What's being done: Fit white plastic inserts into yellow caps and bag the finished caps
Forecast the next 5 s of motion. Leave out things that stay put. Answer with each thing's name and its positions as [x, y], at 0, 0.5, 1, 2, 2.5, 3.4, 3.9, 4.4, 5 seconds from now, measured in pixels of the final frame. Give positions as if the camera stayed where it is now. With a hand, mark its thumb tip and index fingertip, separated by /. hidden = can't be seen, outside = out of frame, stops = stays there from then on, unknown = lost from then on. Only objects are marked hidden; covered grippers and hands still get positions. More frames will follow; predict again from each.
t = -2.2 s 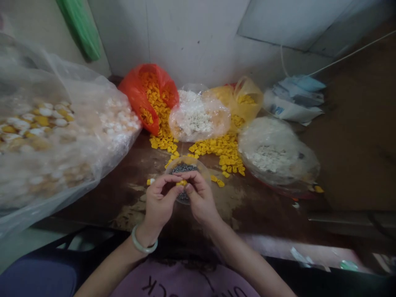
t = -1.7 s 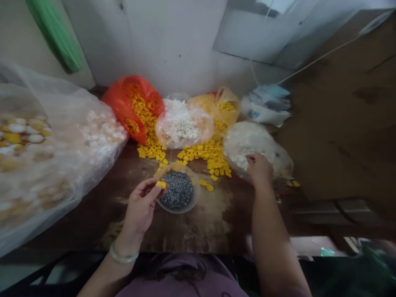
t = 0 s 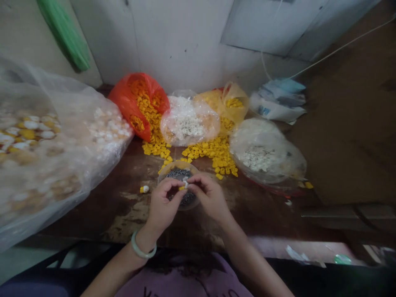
yellow plastic cap: [183, 188] [184, 194] [183, 192] [175, 181] [171, 174] [176, 189] [144, 189] stops
white plastic insert with dots: hidden hidden hidden hidden [184, 159] [180, 189] hidden hidden hidden
left hand: [185, 188]/[185, 185] [184, 193]/[188, 192] [180, 191]/[184, 192] [179, 183]/[176, 178] [175, 177]/[170, 173] [182, 189]/[177, 184] [146, 179]/[145, 178] [160, 168]/[163, 168] [187, 191]/[199, 184]
right hand: [188, 185]/[188, 183] [188, 191]/[188, 184] [190, 186]/[191, 178] [184, 131]/[185, 131] [184, 153]/[183, 159] [185, 186]/[176, 185] [176, 192]/[176, 193] [216, 186]/[213, 182] [189, 191]/[191, 190]

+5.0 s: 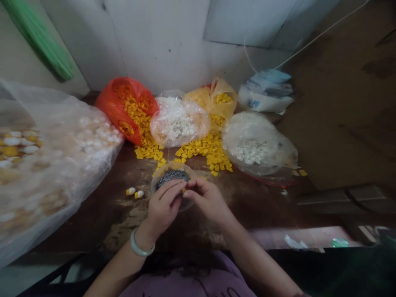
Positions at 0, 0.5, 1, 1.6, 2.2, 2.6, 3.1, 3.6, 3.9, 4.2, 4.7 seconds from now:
yellow plastic cap: [184, 191] [163, 185] [162, 192] [169, 197] [171, 192] [160, 179] [162, 187] [172, 199] [173, 202] stops
left hand: [180, 192]/[190, 184] [162, 188]/[164, 179] [159, 189]/[165, 185] [168, 194]/[172, 192] [170, 190]/[175, 187] [160, 178]/[162, 175] [161, 186]/[165, 182] [172, 196]/[175, 193] [173, 196]/[175, 197] stops

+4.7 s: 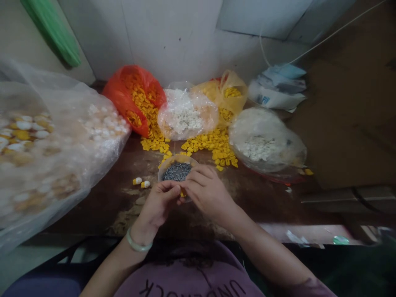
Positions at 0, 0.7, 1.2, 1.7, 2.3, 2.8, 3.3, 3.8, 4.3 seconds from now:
yellow plastic cap: [183, 193] [182, 188] [182, 182] [191, 186] [184, 182] [183, 182] [181, 182] stops
yellow plastic cap half: hidden hidden hidden [206, 170] [190, 180] [188, 181] hidden hidden hidden
left hand: [184, 187]/[183, 189] [180, 183]/[183, 183] [183, 182]/[182, 177] [191, 186]/[190, 181] [184, 181]/[182, 177] [181, 184]/[181, 179] [181, 184]/[179, 178] [183, 186]/[179, 176] [177, 182]/[179, 178]
right hand: [183, 185]/[180, 188] [204, 166]/[199, 166] [218, 170]/[217, 167] [207, 170]/[202, 162] [191, 187]/[190, 178] [187, 185]/[188, 178] [185, 186]/[184, 186] [181, 185]/[183, 181] [178, 185]/[177, 174]

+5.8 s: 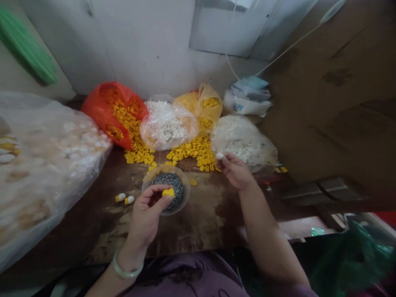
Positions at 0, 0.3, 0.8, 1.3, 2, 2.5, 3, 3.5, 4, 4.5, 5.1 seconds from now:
yellow plastic cap: [168, 193] [169, 198] [163, 196] [166, 198] [162, 197] [143, 186] [143, 186] [146, 187] [146, 183] [153, 190] [160, 200]
white plastic insert: [220, 156] [177, 191] [170, 187] [170, 192] [166, 194] hidden hidden hidden hidden hidden hidden
white plastic insert with dots: hidden hidden hidden hidden hidden hidden hidden hidden hidden [157, 187] [163, 200]
left hand: [173, 194]/[167, 187] [173, 200]/[169, 193] [167, 198]/[164, 191] [168, 199]/[164, 194] [163, 198]/[164, 196] [144, 187]/[141, 183] [143, 186]/[142, 183] [146, 187]/[145, 183] [146, 184]/[145, 181] [157, 193]/[151, 187] [161, 197]/[159, 193]
right hand: [221, 156]/[220, 159] [180, 194]/[179, 195] [173, 191]/[174, 186] [170, 194]/[167, 188] [166, 195]/[166, 194] [162, 198]/[158, 198] [177, 170]/[175, 170] [171, 134]/[172, 134] [166, 143]/[161, 138] [155, 188]/[154, 185] [165, 197]/[158, 197]

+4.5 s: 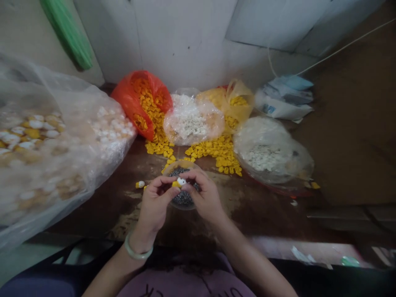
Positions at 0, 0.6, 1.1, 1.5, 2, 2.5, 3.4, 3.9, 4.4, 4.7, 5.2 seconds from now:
yellow plastic cap: [176, 184] [187, 196] [193, 194] [194, 194] [185, 197] [165, 184] [168, 181] [156, 180] [143, 179] [131, 179] [128, 177]
white plastic insert with dots: [181, 181] [185, 196] [193, 196] [193, 194] [187, 196] hidden hidden hidden hidden hidden hidden
left hand: [181, 188]/[174, 181] [186, 193]/[181, 188] [191, 195]/[182, 188] [195, 198]/[184, 190] [189, 199]/[181, 192] [167, 183]/[162, 179] [167, 179]/[162, 176] unknown
right hand: [180, 183]/[178, 179] [188, 194]/[181, 192] [188, 200]/[192, 195] [190, 199]/[191, 194] [191, 195]/[183, 193] [193, 181]/[187, 179] [287, 212]/[282, 211] unknown

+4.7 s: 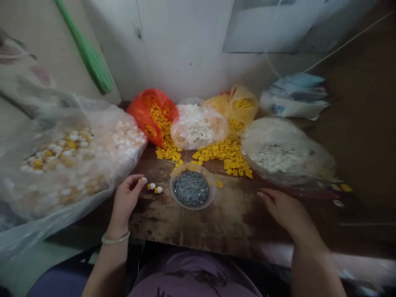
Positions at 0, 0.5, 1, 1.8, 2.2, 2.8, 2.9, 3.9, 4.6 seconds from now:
yellow plastic cap: [219, 184] [217, 184] [214, 185] [176, 187] [187, 196] [191, 201] [191, 202] [194, 191] [193, 196]
left hand: [146, 178]/[144, 176] [146, 178]/[144, 175] [200, 194]/[198, 182] [175, 187]/[173, 183] [187, 194]/[186, 193] [191, 196]/[186, 197] [191, 197]/[187, 198] [193, 187]/[191, 186] [192, 189]/[191, 190]
right hand: [261, 193]/[258, 192] [221, 186]/[217, 183] [215, 190]/[213, 181] [194, 190]/[194, 194] [191, 187]/[190, 190] [190, 194]/[187, 197] [190, 194]/[187, 197] [224, 164]/[218, 164] [190, 189]/[190, 189]

